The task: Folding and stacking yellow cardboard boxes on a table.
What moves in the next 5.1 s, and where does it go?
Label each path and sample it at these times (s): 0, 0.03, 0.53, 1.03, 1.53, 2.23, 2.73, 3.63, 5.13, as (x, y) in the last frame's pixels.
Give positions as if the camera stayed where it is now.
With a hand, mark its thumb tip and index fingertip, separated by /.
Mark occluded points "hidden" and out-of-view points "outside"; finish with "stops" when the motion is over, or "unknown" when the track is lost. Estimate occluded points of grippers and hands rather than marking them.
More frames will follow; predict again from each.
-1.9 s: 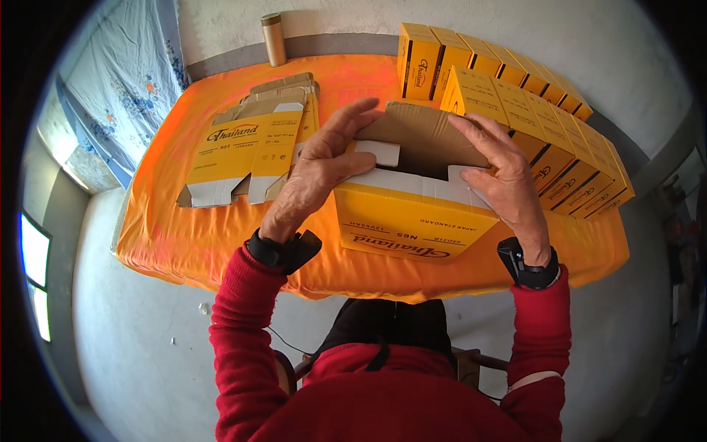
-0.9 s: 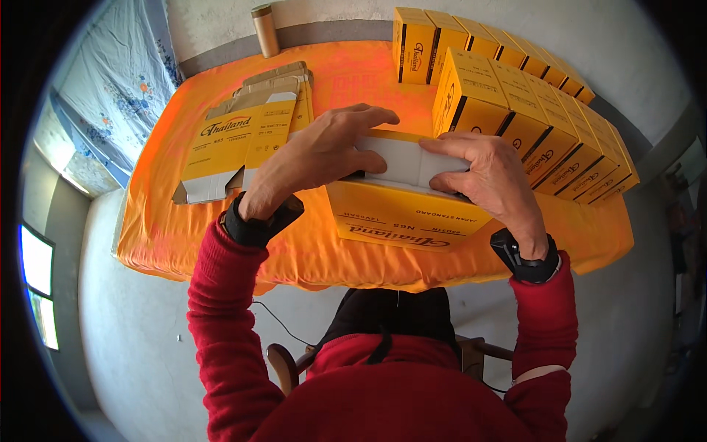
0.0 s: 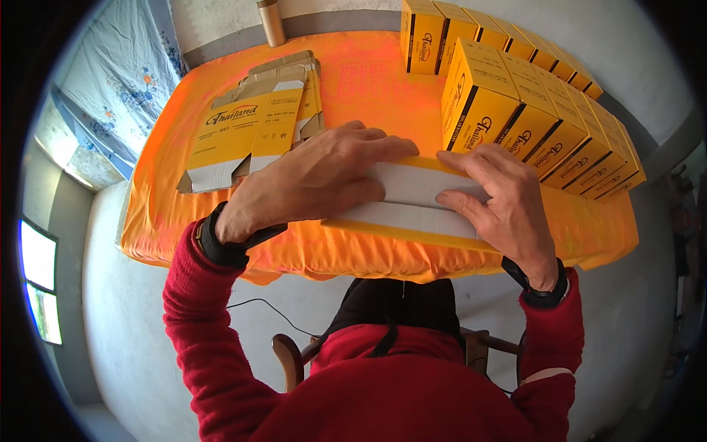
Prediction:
yellow cardboard box: (414, 202) (413, 206) (418, 202) (412, 158) (414, 105) (433, 90) (428, 89) (447, 93) (429, 85)
left hand: (377, 184)/(409, 149) (378, 186)/(410, 150) (362, 241)/(388, 152) (332, 180)/(340, 128) (411, 170)/(375, 106) (424, 138)/(426, 112) (422, 142)/(423, 126) (433, 147)/(438, 122) (418, 143)/(418, 117)
right hand: (450, 199)/(450, 163) (450, 201)/(451, 165) (452, 210)/(462, 151) (463, 238)/(472, 177) (429, 184)/(461, 146) (471, 218)/(480, 201) (469, 214)/(474, 203) (482, 214)/(481, 210) (538, 204)/(535, 195)

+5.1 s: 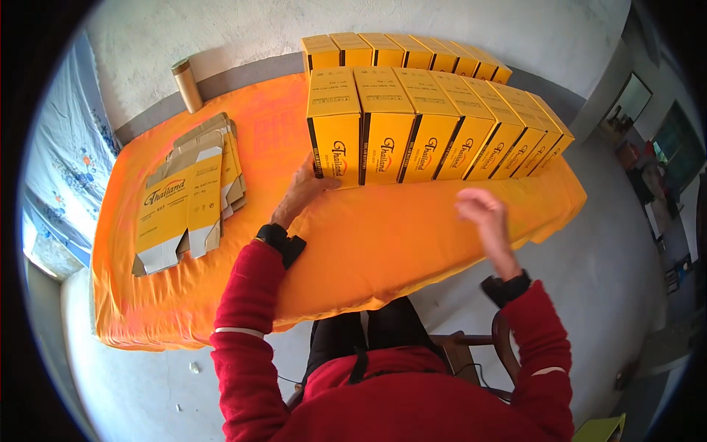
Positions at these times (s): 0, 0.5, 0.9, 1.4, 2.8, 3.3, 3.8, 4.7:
yellow cardboard box: (335, 124) (293, 137) (362, 68) (334, 54) (305, 6) outside outside outside
row of yellow cardboard boxes: (464, 127) (464, 127) (450, 130) (454, 130) (434, 25) (435, 18) (417, 15) (419, 10)
left hand: (336, 182)/(331, 157) (271, 144)/(286, 135) (259, 164)/(275, 156) (267, 153)/(282, 150) (241, 87)/(242, 83) (245, 79)/(246, 73) (263, 83)/(263, 83) (291, 72)/(300, 76)
right hand: (466, 204)/(461, 197) (581, 159)/(572, 161) (560, 167)/(561, 162) (577, 182)/(568, 178) (521, 46)/(511, 45) (518, 52)/(509, 56) (515, 73)/(516, 67) (514, 74)/(507, 87)

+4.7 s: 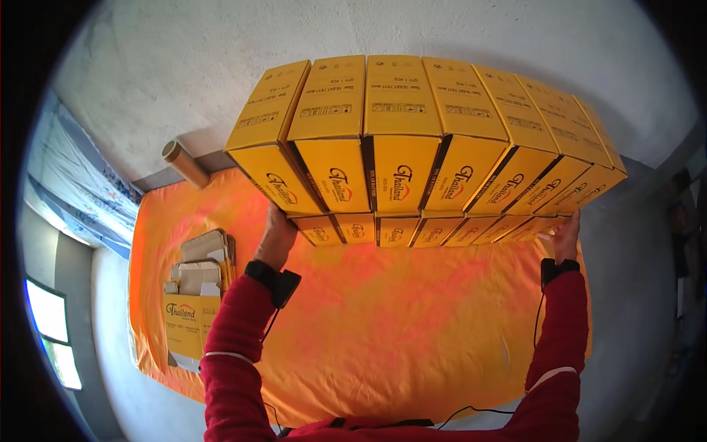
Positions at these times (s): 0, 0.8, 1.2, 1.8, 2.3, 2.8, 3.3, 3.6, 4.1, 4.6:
yellow cardboard box: (268, 133) (270, 148) stops
left hand: (280, 189)/(294, 184) (274, 173)/(289, 166) (278, 168)/(293, 163) (271, 171)/(285, 167) (276, 177)/(292, 175) (280, 177)/(293, 172) (286, 177)/(298, 176) (245, 166)/(236, 144) (424, 163)/(428, 125) (380, 263)/(380, 254)
right hand: (578, 206)/(565, 206) (581, 213)/(568, 206) (582, 218)/(570, 207) (575, 223)/(564, 221) (457, 223)/(451, 229) (434, 223)/(431, 234) (424, 217)/(423, 233) (427, 216)/(428, 232) (384, 209)/(378, 217) (419, 219)/(417, 227)

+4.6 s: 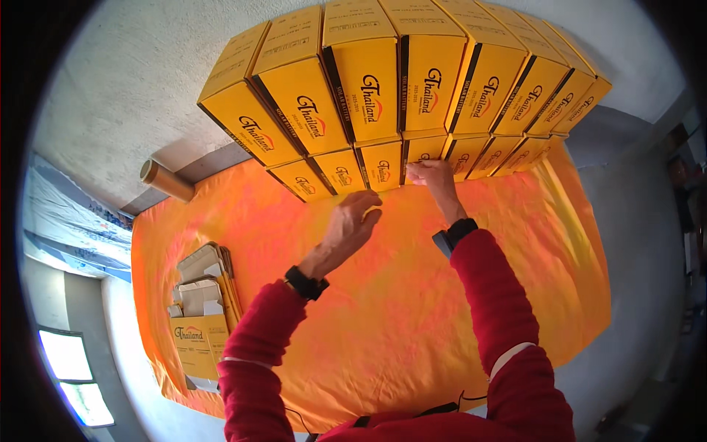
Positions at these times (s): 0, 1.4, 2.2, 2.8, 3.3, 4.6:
left hand: (377, 211)/(376, 202) (370, 239)/(372, 244) (361, 239)/(366, 242) (323, 212)/(324, 206) (308, 187)/(297, 173) (293, 238)/(289, 220)
right hand: (410, 163)/(410, 173) (515, 158)/(511, 162) (540, 151)/(542, 150) (462, 184)/(458, 185) (375, 181)/(373, 177) (439, 249)/(433, 247)

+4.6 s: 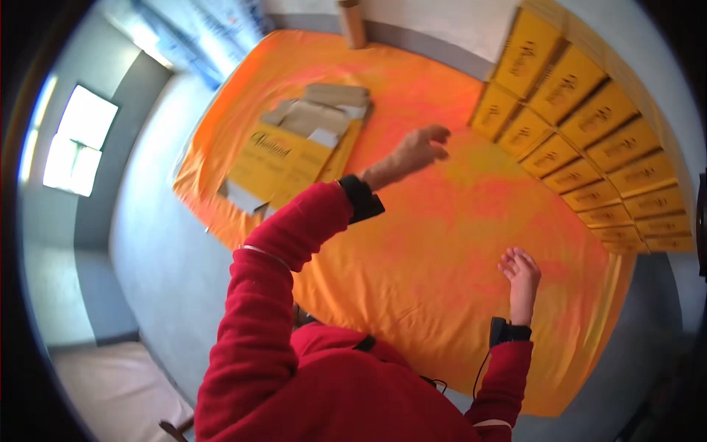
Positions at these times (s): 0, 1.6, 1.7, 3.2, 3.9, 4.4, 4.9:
stack of flat yellow boxes: (293, 152) (312, 161) (312, 161) (344, 172) (358, 189) (364, 180) (340, 152)
yellow cardboard box: (278, 164) (279, 156) (278, 155) (299, 160) (313, 165) (314, 156) (299, 173)
left hand: (445, 154)/(447, 138) (261, 146)/(261, 150) (260, 146)/(262, 152) (276, 158)/(290, 144) (294, 159)/(293, 144) (301, 153)/(297, 133) (293, 170)/(300, 144)
right hand: (521, 254)/(517, 249) (351, 163)/(361, 162) (346, 161)/(356, 159) (368, 164)/(375, 162) (374, 168)/(392, 162) (373, 159)/(386, 153) (380, 196)/(390, 183)

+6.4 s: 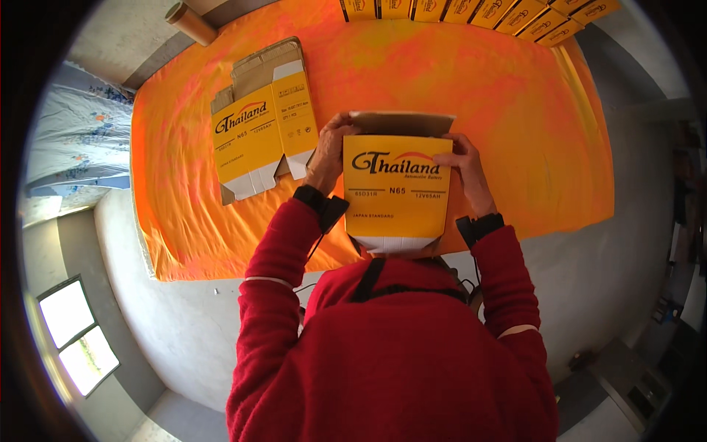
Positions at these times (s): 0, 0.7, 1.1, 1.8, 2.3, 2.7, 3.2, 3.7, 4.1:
yellow cardboard box: (398, 188) (395, 200) (397, 201) (404, 194) (425, 169) (430, 178) (436, 171) (432, 161) (437, 169)
left hand: (355, 132)/(359, 120) (345, 139)/(360, 135) (345, 147)/(358, 141) (359, 135)/(366, 127) (354, 148)/(359, 111) (384, 167)/(374, 124) (385, 155)/(385, 120) (369, 142)/(380, 119) (375, 144)/(382, 122)
right hand: (442, 150)/(441, 137) (465, 162)/(458, 150) (464, 164)/(456, 152) (457, 156)/(454, 140) (478, 149)/(464, 154) (481, 147)/(473, 142) (477, 162)/(473, 153) (479, 135)/(482, 146) (493, 153)/(487, 154)

